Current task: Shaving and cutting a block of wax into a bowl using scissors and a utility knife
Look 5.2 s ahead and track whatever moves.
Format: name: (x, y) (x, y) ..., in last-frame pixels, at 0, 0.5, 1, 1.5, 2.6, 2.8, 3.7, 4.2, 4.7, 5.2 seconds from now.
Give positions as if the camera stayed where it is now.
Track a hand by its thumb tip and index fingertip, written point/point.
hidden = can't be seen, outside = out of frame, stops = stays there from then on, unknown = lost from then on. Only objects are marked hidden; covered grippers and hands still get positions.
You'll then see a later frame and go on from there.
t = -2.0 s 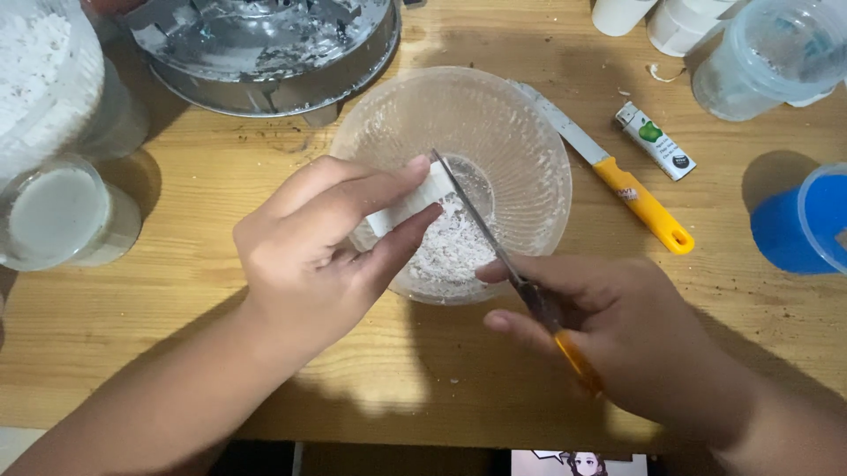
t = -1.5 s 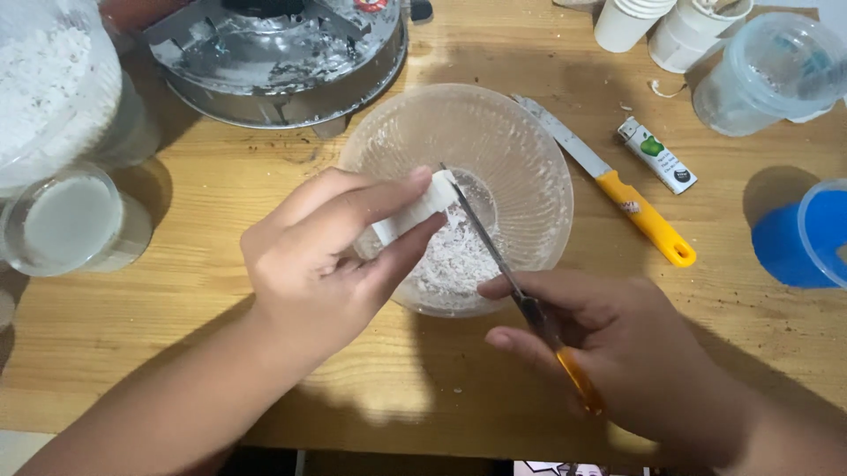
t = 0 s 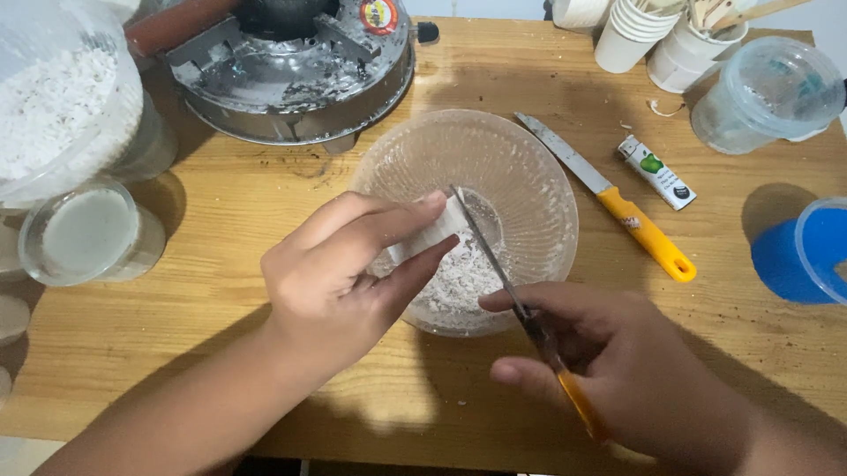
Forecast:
right hand: (494, 376)/(480, 318) (495, 378)/(479, 329) (495, 366)/(487, 329) (499, 360)/(494, 335) (498, 361)/(494, 341) (496, 376)/(487, 337) (496, 376)/(481, 338) (501, 362)/(495, 342) (500, 365)/(496, 337) (495, 373)/(481, 335)

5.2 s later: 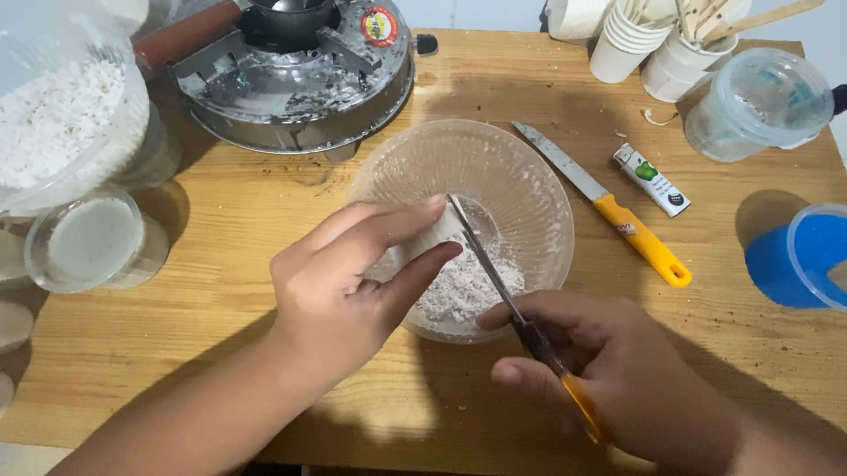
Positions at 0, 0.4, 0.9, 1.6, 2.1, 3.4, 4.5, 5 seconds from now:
white wax block: (433, 233) (439, 222) (445, 227) (441, 227) (435, 235) (437, 243) (396, 220) (403, 228)
orange-handled scissors: (525, 328) (535, 319) (533, 321) (532, 323) (540, 336) (539, 334) (540, 325) (545, 337)
left hand: (452, 246)/(434, 209) (438, 243)/(432, 197) (442, 246)/(439, 202) (440, 247)/(433, 206) (436, 255)/(425, 211) (441, 264)/(434, 221) (400, 225)/(379, 178) (402, 239)/(384, 192)
right hand: (495, 376)/(481, 339) (501, 356)/(497, 337) (499, 363)/(492, 334) (497, 358)/(498, 348) (505, 369)/(501, 349) (510, 371)/(494, 345) (511, 373)/(505, 334) (514, 392)/(510, 349)

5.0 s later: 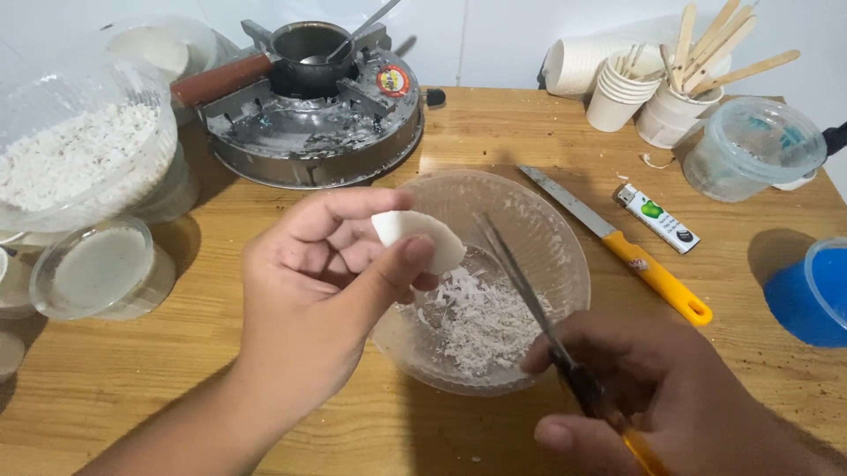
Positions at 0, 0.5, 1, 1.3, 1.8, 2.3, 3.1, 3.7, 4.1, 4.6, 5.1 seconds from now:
white wax block: (421, 238) (429, 235) (456, 255) (455, 265) (431, 226) (455, 261) (449, 265) (440, 256) (441, 256) (437, 252) (431, 245)
orange-handled scissors: (569, 366) (567, 370) (558, 367) (557, 378) (560, 368) (558, 371) (553, 376) stops
left hand: (420, 248)/(402, 203) (427, 259)/(415, 202) (452, 299)/(453, 208) (453, 311)/(450, 234) (440, 288)/(417, 178) (449, 287)/(444, 198) (453, 303)/(429, 230) (443, 282)/(421, 218) (438, 281)/(422, 224) (436, 275)/(420, 220) (429, 263)/(414, 215)
right hand: (539, 428)/(531, 381) (532, 428)/(527, 376) (528, 433)/(521, 370) (519, 432)/(512, 380) (527, 423)/(519, 378) (529, 437)/(517, 387) (521, 434)/(518, 393) (521, 430)/(523, 396) (518, 423)/(530, 413) (527, 414)/(533, 415) (530, 412)/(536, 416)

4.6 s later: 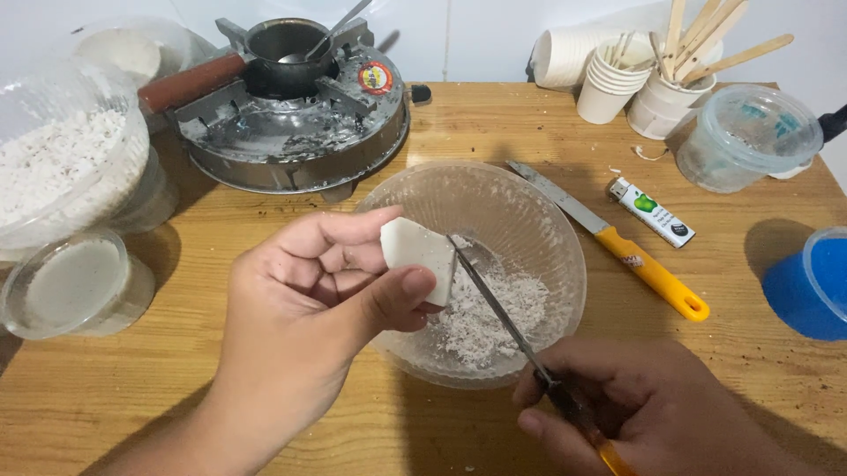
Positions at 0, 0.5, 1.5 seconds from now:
right hand: (521, 421)/(528, 422) (525, 418)/(531, 423) (518, 444)/(529, 415)

